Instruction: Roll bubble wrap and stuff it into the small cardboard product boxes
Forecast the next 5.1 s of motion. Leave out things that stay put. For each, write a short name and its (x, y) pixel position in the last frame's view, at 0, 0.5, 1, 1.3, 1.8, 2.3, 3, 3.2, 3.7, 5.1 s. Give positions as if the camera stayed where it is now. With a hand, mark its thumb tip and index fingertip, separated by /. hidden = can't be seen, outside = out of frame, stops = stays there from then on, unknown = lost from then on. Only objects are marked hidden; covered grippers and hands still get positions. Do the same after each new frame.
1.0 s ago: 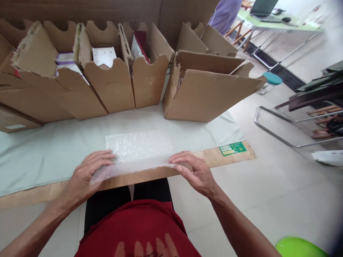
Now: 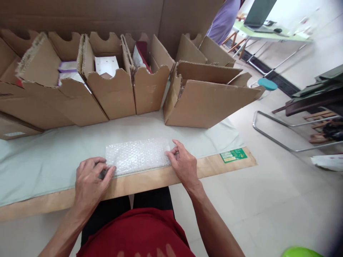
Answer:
small bubble wrap sheet: (139, 156) (139, 155) (137, 155) (139, 157) (146, 163) (141, 165) (140, 155) (139, 155) (137, 155) (136, 160)
left hand: (112, 165)/(108, 169) (130, 174)/(133, 161) (136, 174)/(140, 162) (133, 173)/(140, 162) (131, 176)/(144, 168) (134, 189)/(143, 183) (129, 170)/(128, 165) (128, 166)/(127, 158) (125, 167)/(125, 158) (128, 170)/(122, 156)
right hand: (170, 150)/(171, 141) (167, 158)/(164, 152) (163, 160)/(156, 156) (162, 146)/(162, 143) (161, 189)/(160, 168) (163, 187)/(152, 175) (149, 164)/(147, 148) (148, 162)/(147, 145) (151, 175)/(144, 169) (143, 165)/(138, 161)

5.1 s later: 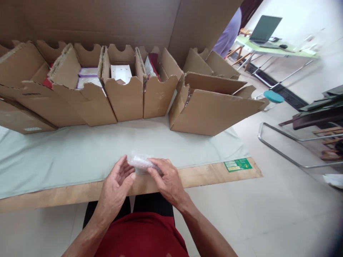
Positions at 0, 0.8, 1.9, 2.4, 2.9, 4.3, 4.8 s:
small bubble wrap sheet: (141, 162) (200, 169) (234, 121) hidden hidden hidden hidden
cardboard box with red-orange snack bag: (210, 106) (210, 106) (221, 112) (221, 107) (213, 124) (214, 155) (210, 116)
left hand: (133, 171)/(127, 158) (189, 121)/(199, 97) (196, 126)/(209, 126) (182, 121)/(180, 96) (184, 141)/(179, 123) (169, 148)/(170, 130) (169, 149)/(173, 134)
right hand: (148, 168)/(143, 163) (209, 162)/(211, 163) (246, 119)/(236, 120) (301, 113)/(297, 105) (236, 138)/(235, 135) unknown

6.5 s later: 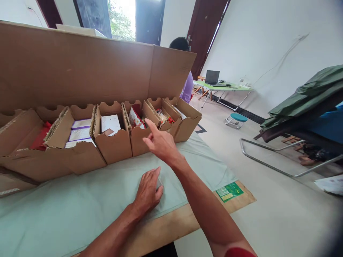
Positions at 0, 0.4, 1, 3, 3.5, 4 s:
cardboard box with red-and-white packet: (139, 127) (152, 149) (195, 194) (166, 149) stops
left hand: (159, 186)/(162, 169) (127, 175)/(118, 160) (147, 206)/(149, 185) outside outside (45, 234)/(46, 240)
right hand: (147, 140)/(145, 122) (166, 163)/(160, 161) (217, 222)/(218, 204) unknown

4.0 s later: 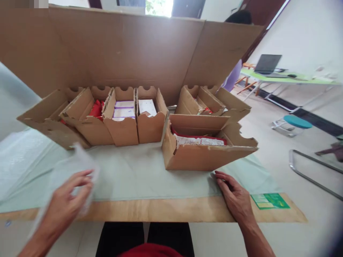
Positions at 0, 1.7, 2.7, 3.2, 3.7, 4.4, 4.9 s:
cardboard box with red-and-white packet: (204, 145) (230, 146) stops
square bubble wrap sheet: (67, 187) (146, 190) (145, 193) (70, 173) (62, 177) stops
long bubble wrap sheet: hidden hidden hidden hidden (5, 163) (89, 188) (149, 203)
left hand: (103, 182)/(103, 187) (200, 168)/(192, 143) (120, 174)/(122, 173) (38, 174)/(42, 174) (10, 178)/(11, 178) (89, 220)/(94, 220) (158, 245)/(149, 237)
right hand: (220, 179)/(215, 176) (242, 168)/(248, 159) (180, 182)/(174, 176) (173, 181)/(172, 175) unknown

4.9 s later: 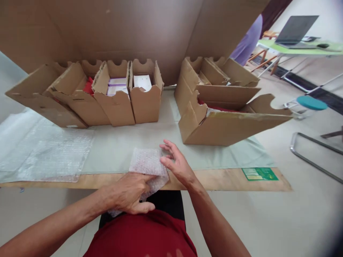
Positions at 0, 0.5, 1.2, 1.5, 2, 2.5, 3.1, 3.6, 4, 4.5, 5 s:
cardboard box with red-and-white packet: (228, 118) (228, 118) (228, 118) (228, 118) (228, 118) (228, 118) (228, 118) (228, 118) (235, 119) (239, 119) (239, 119)
long bubble wrap sheet: (145, 175) (157, 180) (184, 169) (167, 154) (163, 153) (164, 157) (141, 180) (142, 170) (142, 170) (148, 160) (147, 158)
left hand: (152, 206)/(144, 201) (136, 179)/(134, 176) (155, 167)/(154, 171) (141, 145)/(142, 137) (140, 150)/(141, 149) (144, 150)/(146, 144) (124, 190)/(121, 185) (135, 156)/(138, 148) (136, 149)/(135, 148) (147, 146)/(149, 133) (125, 150)/(120, 137)
right hand: (157, 161)/(160, 142) (182, 164)/(177, 159) (220, 163)/(221, 161) (216, 165)/(224, 157) (191, 151)/(188, 153) (195, 161)/(192, 164) (183, 181)/(180, 181) (204, 139)/(200, 127) (204, 126)/(196, 129) (171, 157)/(166, 151) (174, 155)/(174, 142)

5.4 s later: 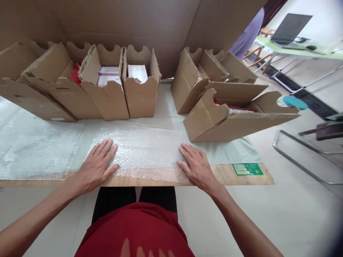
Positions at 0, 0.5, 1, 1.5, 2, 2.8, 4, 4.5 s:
long bubble wrap sheet: (140, 153) (140, 155) (148, 157) (151, 155) (148, 156) (152, 175) (147, 144) (146, 145)
left hand: (118, 163)/(119, 146) (118, 182)/(119, 156) (109, 169)/(110, 162) (112, 153)/(107, 155) (108, 153)/(101, 147) (149, 138)/(154, 131) (138, 159)/(144, 155) (137, 161)/(140, 156)
right hand: (176, 162)/(174, 149) (183, 182)/(177, 176) (204, 171)/(197, 173) (195, 161)/(196, 152) (192, 156)/(196, 148) (160, 222)/(155, 202) (157, 157)/(154, 147) (161, 170)/(148, 159)

